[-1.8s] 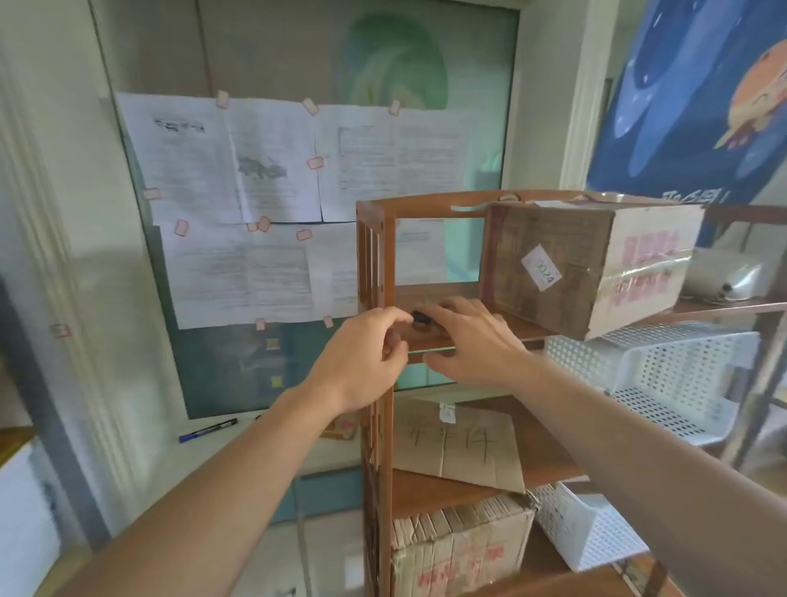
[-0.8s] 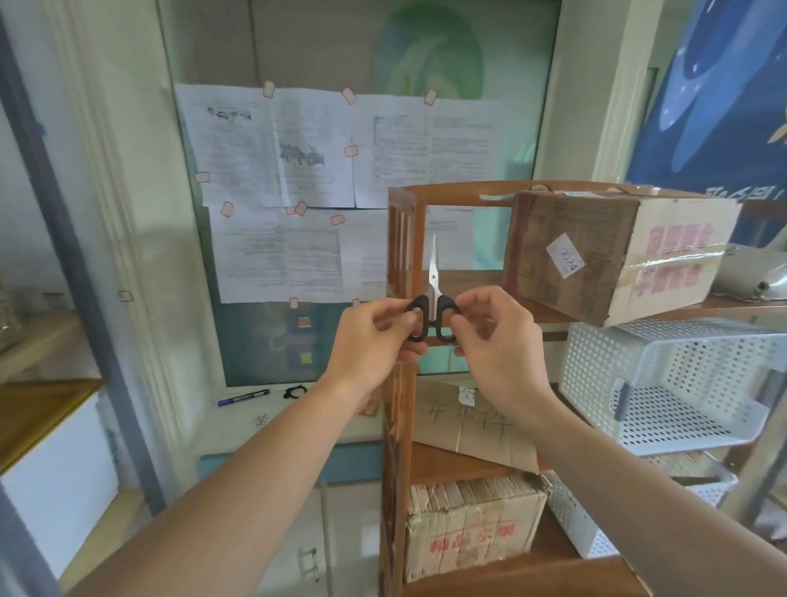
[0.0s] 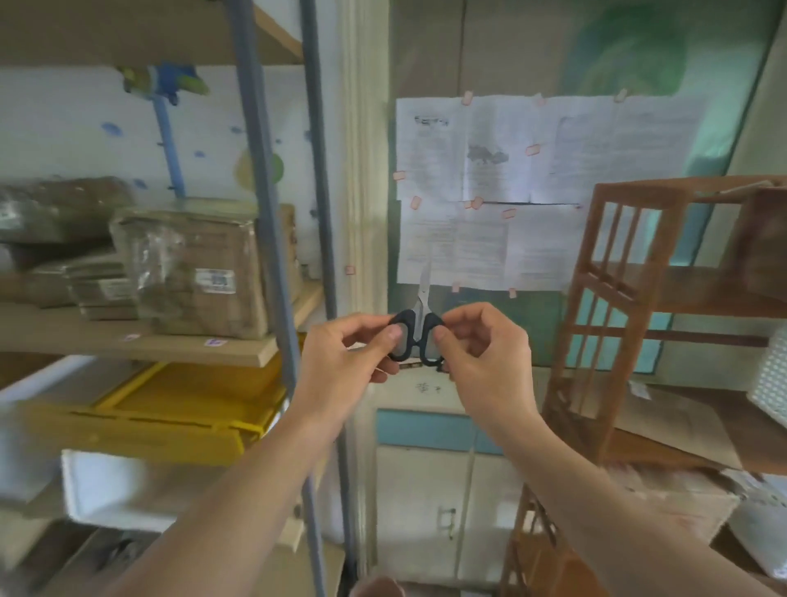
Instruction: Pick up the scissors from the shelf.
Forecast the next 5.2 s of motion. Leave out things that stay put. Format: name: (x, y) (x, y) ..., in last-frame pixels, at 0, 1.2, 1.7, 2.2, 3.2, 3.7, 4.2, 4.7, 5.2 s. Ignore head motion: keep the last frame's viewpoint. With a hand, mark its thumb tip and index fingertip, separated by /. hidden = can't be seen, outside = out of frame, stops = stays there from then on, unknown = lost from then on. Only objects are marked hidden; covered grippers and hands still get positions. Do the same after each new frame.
small black-handled scissors: (419, 320) outside outside outside outside outside (48, 573) outside outside
left hand: (398, 328)/(403, 319) outside outside outside outside outside (26, 590)/(37, 588) outside outside
right hand: (436, 329)/(443, 324) outside outside outside outside outside (56, 587)/(49, 585) outside outside

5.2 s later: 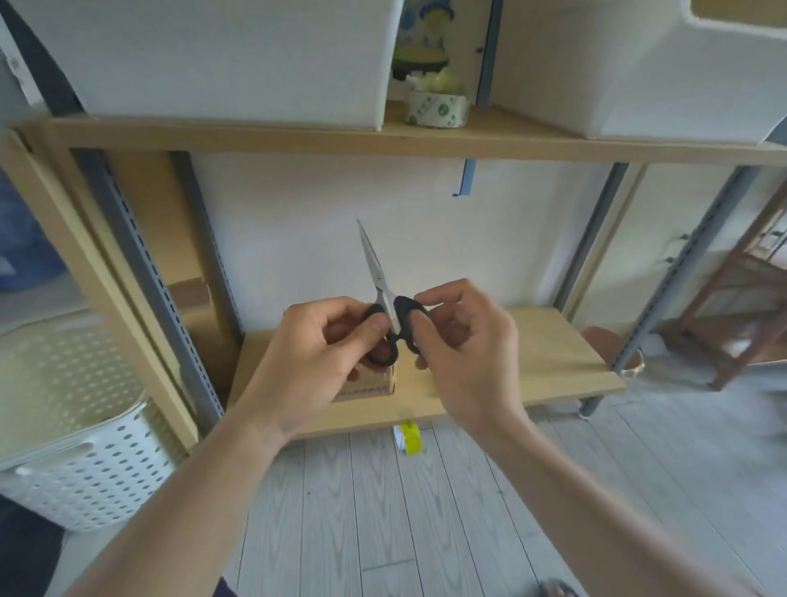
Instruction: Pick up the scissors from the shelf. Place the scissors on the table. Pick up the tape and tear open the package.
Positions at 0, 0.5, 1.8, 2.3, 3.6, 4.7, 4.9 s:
small black-handled scissors: (387, 305) (406, 300) (450, 349) (442, 356) stops
yellow roll of clear tape: (408, 438) (408, 438) (408, 438) (408, 438) (410, 450) (419, 409) (419, 383)
left hand: (384, 319)/(390, 329) (399, 320)/(402, 330) (431, 348)/(437, 339) (328, 331)/(340, 324) (398, 428)/(401, 440) (378, 384)/(387, 392) (388, 334)/(400, 351)
right hand: (416, 316)/(420, 309) (428, 313)/(429, 310) (461, 356)/(458, 349) (392, 334)/(391, 335) (404, 424)/(404, 426) (410, 374)/(405, 378) (409, 347)/(403, 351)

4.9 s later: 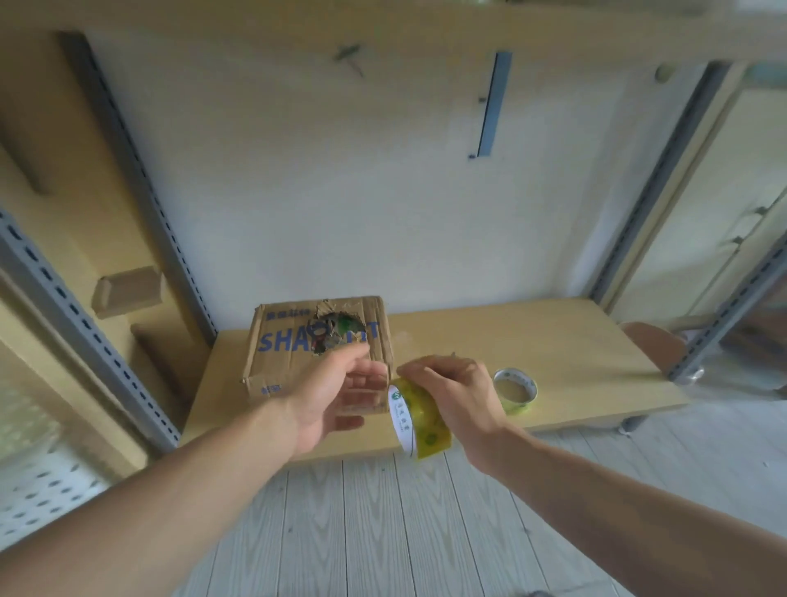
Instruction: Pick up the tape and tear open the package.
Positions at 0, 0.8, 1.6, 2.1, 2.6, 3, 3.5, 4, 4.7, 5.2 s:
yellow roll of clear tape: (418, 420) (367, 435) (384, 403) (373, 404) (326, 390) (320, 405) (404, 389) (441, 425) (467, 421) (475, 438)
left hand: (373, 348)/(392, 371) (345, 330)/(365, 350) (368, 306)/(384, 319) (364, 299)/(380, 316) (318, 289)/(330, 288) (312, 314)/(316, 284) (414, 332)/(427, 305) (444, 356)/(458, 332) (478, 358)/(486, 305) (471, 359)/(491, 353)
right hand: (404, 368)/(394, 374) (348, 340)/(332, 381) (371, 352)/(367, 341) (355, 354)/(374, 319) (323, 380)/(326, 343) (312, 381)/(319, 344) (420, 296)/(426, 262) (448, 304)/(451, 315) (472, 301)/(480, 307) (472, 309)/(480, 311)

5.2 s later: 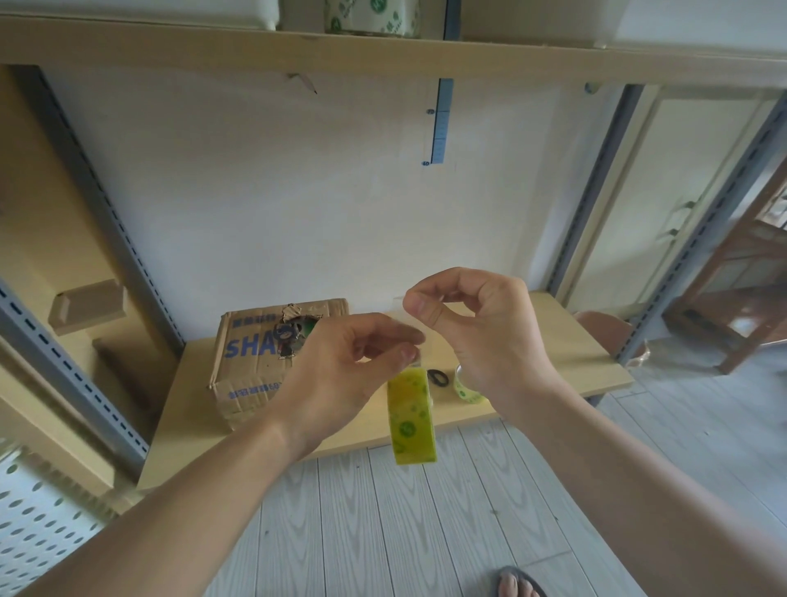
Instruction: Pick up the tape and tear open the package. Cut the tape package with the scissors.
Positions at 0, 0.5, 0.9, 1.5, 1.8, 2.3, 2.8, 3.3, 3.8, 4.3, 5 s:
small black-handled scissors: (439, 375) (439, 375) (439, 375) (439, 375) (439, 375) (439, 375) (439, 375) (439, 375) (439, 375) (439, 375) (417, 366)
yellow roll of clear tape: (411, 415) (414, 403) (410, 424) (368, 369) (363, 373) (373, 434) (379, 440) (369, 436) (350, 414) (338, 393) (360, 330)
left hand: (409, 347)/(425, 339) (413, 358)/(426, 334) (403, 394)/(420, 354) (360, 335)/(366, 284) (359, 336)/(363, 292) (353, 330)/(360, 305) (352, 364)/(362, 291) (339, 307)/(345, 320) (347, 304)/(347, 313) (349, 301)/(345, 309) (359, 276)/(356, 283)
right hand: (404, 300)/(410, 302) (418, 285)/(406, 282) (444, 272)/(429, 260) (414, 366)/(395, 386) (353, 398)/(359, 412) (363, 394)/(378, 436) (368, 399)/(391, 445) (353, 402)/(380, 444) (353, 403)/(373, 436) (400, 368)/(399, 394) (420, 374)/(429, 370)

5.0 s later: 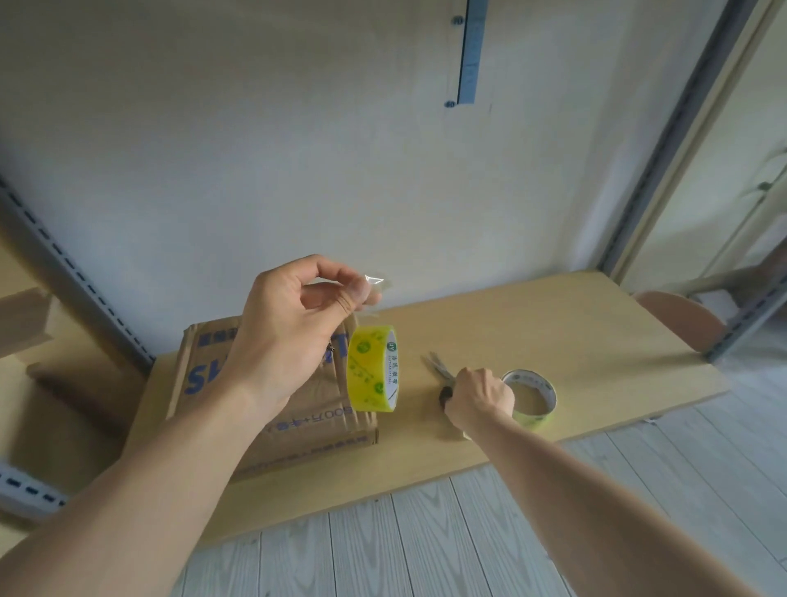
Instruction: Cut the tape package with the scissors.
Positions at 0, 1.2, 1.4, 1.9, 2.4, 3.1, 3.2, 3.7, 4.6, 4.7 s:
small black-handled scissors: (449, 382) (390, 347) (388, 344) (403, 352) (409, 356) (407, 371) (407, 369) (415, 363) (426, 353) (428, 354)
yellow roll of clear tape: (373, 368) (347, 376) (345, 374) (350, 381) (354, 394) (359, 412) (364, 405) (373, 384) (369, 391) (365, 408)
left hand: (366, 277)/(362, 289) (348, 275)/(346, 283) (348, 273)/(344, 280) (360, 275)/(347, 265) (366, 286)/(361, 297) (357, 266)/(367, 302) (362, 266)/(371, 304) (355, 302)/(374, 306) (360, 268)/(379, 296) (362, 273)/(377, 297)
right hand: (454, 393)/(464, 385) (396, 358)/(420, 336) (391, 351)/(421, 336) (406, 351)/(429, 348) (419, 355)/(437, 350) (423, 371)/(432, 358) (426, 371)/(434, 360) (432, 368)/(440, 357) (443, 355)/(455, 356) (447, 358)/(454, 359)

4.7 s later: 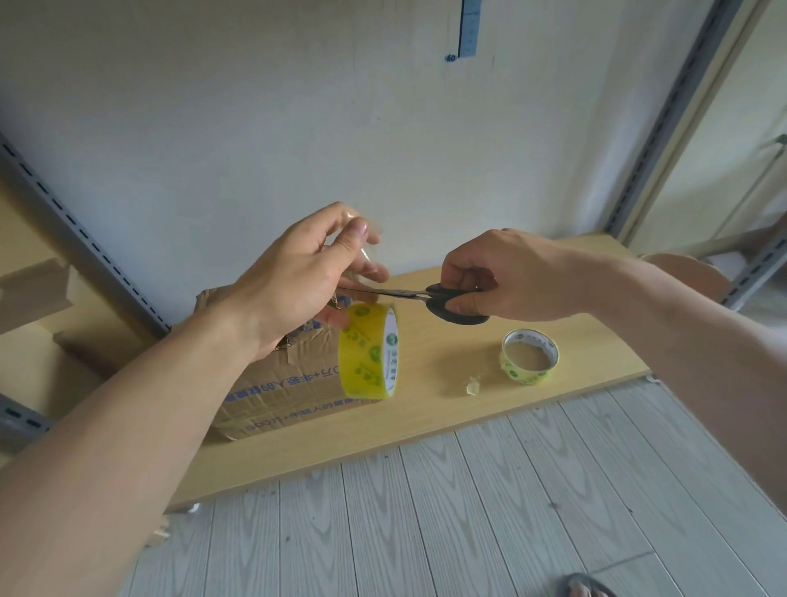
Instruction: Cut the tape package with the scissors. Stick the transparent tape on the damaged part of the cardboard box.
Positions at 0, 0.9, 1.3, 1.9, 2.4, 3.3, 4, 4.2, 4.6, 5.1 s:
small black-handled scissors: (427, 297) (429, 298) (433, 306) (453, 280) (477, 349) (458, 371) stops
yellow roll of clear tape: (369, 351) (375, 346) (371, 352) (376, 357) (391, 350) (399, 405) (440, 485) (445, 469) stops
strip of transparent tape: hidden (369, 239) (366, 228) (362, 224) (365, 224) (361, 275) (323, 299) (331, 308) (334, 327) (343, 352)
left hand: (362, 221)/(378, 246) (383, 306)/(375, 230) (382, 313)/(373, 233) (377, 320)/(378, 228) (386, 315)/(382, 237) (399, 372)/(377, 281) (356, 372)/(342, 316) (366, 384)/(352, 330) (349, 402)/(353, 348) (350, 428)/(360, 375)
right hand: (446, 305)/(453, 306) (440, 306)/(446, 315) (443, 319)/(453, 330) (467, 307)/(473, 291) (482, 361)/(492, 350) (398, 381)/(385, 312) (435, 459)/(431, 459) (434, 441)/(435, 441) (425, 427)/(430, 429) (423, 428)/(456, 404)

